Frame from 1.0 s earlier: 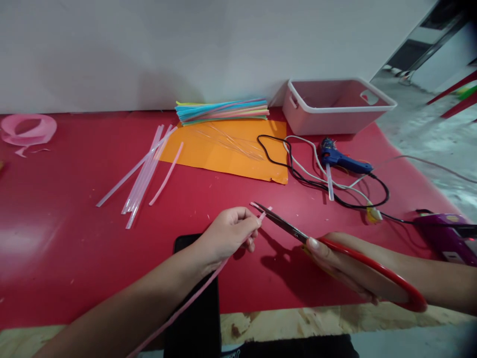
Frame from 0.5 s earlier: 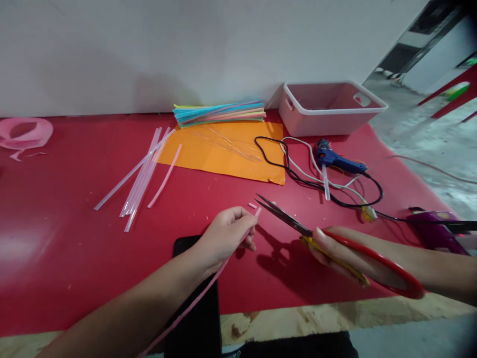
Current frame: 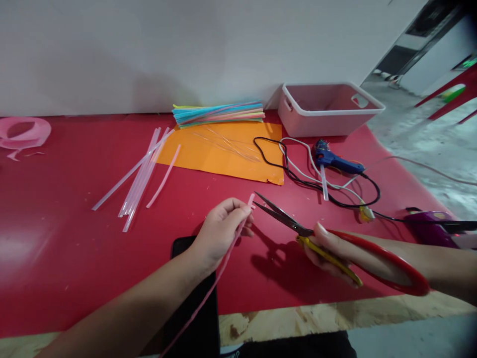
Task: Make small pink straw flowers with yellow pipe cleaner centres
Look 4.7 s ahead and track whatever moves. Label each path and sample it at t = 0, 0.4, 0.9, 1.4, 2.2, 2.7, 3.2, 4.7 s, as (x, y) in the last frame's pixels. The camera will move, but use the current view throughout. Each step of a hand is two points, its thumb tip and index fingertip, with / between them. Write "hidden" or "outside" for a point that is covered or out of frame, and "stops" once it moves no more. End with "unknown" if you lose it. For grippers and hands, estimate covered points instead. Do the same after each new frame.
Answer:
scissors with red and yellow handles: (316, 236) (317, 234) (322, 240) (327, 248) (319, 259) (319, 251) (320, 260) hidden
long pink straw: (217, 280) (218, 272) (217, 269) (218, 278) (212, 274) (215, 282) (212, 275) (215, 278)
left hand: (249, 209)/(246, 217) (244, 199)/(238, 205) (240, 200)/(235, 203) (252, 205)/(246, 212) (259, 221)/(251, 229) (261, 217)/(255, 225) (261, 220)/(253, 229) (248, 201)/(247, 208)
right hand: (308, 226)/(320, 267) (324, 207)/(330, 280) (333, 208)/(344, 294) (329, 254)/(336, 275) (306, 277)/(324, 282) (303, 265)/(328, 274) (310, 280)/(313, 278) unknown

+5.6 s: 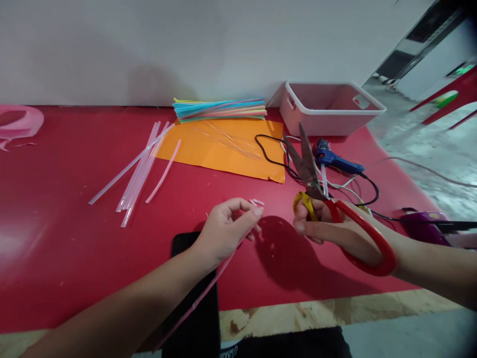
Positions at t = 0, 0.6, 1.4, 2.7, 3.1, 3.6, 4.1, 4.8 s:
scissors with red and yellow handles: (325, 202) (307, 202) (313, 196) (309, 238) (305, 237) (299, 232) (294, 225) (306, 202)
left hand: (263, 210)/(257, 219) (276, 227)/(268, 239) (272, 228)/(268, 232) (260, 218)/(253, 224) (261, 219)/(255, 225) (260, 214)/(253, 222) (257, 210)/(249, 219) (269, 230)/(259, 232)
right hand: (293, 225)/(301, 226) (276, 226)/(283, 216) (278, 217)/(289, 206) (295, 241)/(307, 266) (283, 245)/(320, 268) (279, 234)/(309, 258) (284, 211)/(294, 250) (271, 223)/(280, 218)

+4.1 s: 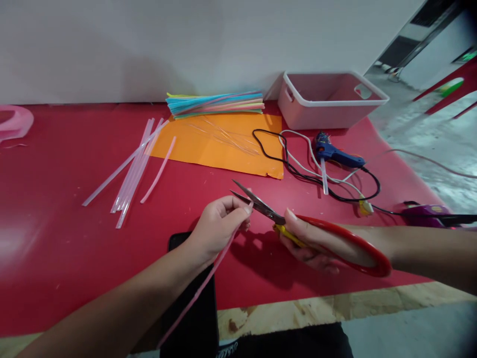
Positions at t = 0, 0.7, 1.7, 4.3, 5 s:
scissors with red and yellow handles: (292, 223) (303, 198) (290, 178) (297, 228) (291, 220)
long pink straw: (213, 271) (214, 278) (215, 284) (218, 268) (211, 267)
left hand: (253, 208)/(245, 217) (265, 228)/(256, 231) (261, 220)/(256, 227) (253, 211)/(251, 218) (248, 205)/(244, 212)
right hand: (281, 209)/(292, 248) (268, 221)/(277, 216) (261, 202)/(272, 201) (276, 233)/(312, 256) (276, 211)/(297, 244)

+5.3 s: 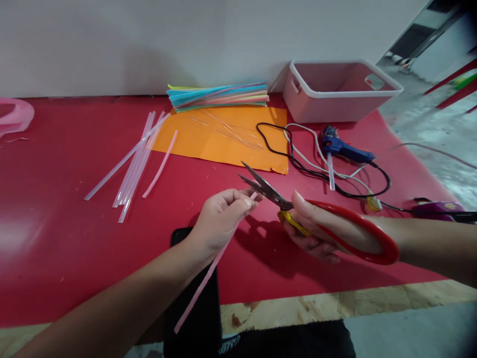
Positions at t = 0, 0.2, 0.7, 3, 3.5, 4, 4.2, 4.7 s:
scissors with red and yellow handles: (300, 210) (307, 212) (313, 206) hidden hidden hidden (300, 227) (302, 227)
long pink straw: (215, 262) (214, 257) (208, 253) (229, 247) (228, 249) (227, 247) (228, 247) (224, 255)
left hand: (255, 201)/(248, 211) (256, 200)/(248, 209) (243, 189)/(239, 196) (259, 203)/(253, 214) (257, 204)/(251, 211) (254, 201)/(251, 207) (256, 202)/(251, 207) (255, 202)/(248, 209)
right hand: (287, 189)/(296, 234) (301, 187)/(299, 245) (318, 182)/(308, 246) unknown

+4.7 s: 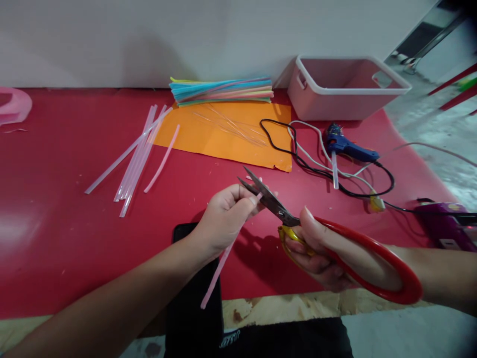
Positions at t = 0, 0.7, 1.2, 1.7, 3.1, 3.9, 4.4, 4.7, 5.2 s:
scissors with red and yellow handles: (306, 225) (309, 225) (318, 219) (329, 210) hidden (314, 233) (322, 237) (318, 240) (318, 229)
long pink straw: (228, 251) (228, 252) (229, 252) (226, 243) (227, 242) (234, 240) (230, 242) (232, 252) (234, 254)
left hand: (260, 198)/(252, 205) (262, 200)/(251, 207) (268, 203)/(256, 211) (250, 188)/(244, 196) (256, 191)/(253, 197) (258, 193)/(253, 203) (257, 196)/(255, 209) (265, 208)/(266, 215) (262, 207)/(264, 214)
right hand: (294, 209)/(299, 253) (302, 210)/(307, 257) (316, 196)/(319, 258) (336, 189)/(337, 255) unknown

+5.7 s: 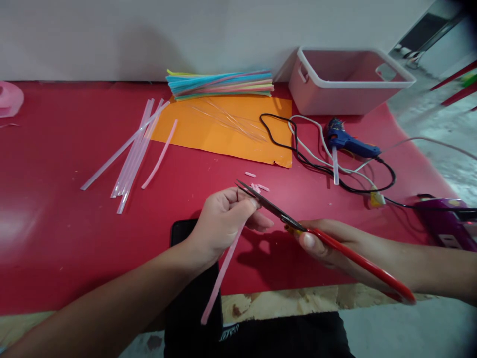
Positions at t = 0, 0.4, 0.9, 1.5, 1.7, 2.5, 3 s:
scissors with red and yellow handles: (319, 214) (319, 205) (337, 196) (318, 196) (326, 185) (311, 203) (301, 214)
long pink straw: (227, 259) (233, 236) (237, 230) (244, 245) (246, 245) (236, 225) (235, 224)
left hand: (259, 202)/(260, 208) (254, 186)/(255, 195) (265, 192)/(259, 193) (285, 218)/(267, 205) (279, 216)/(271, 224) (256, 193)/(244, 204) (255, 195)/(245, 202)

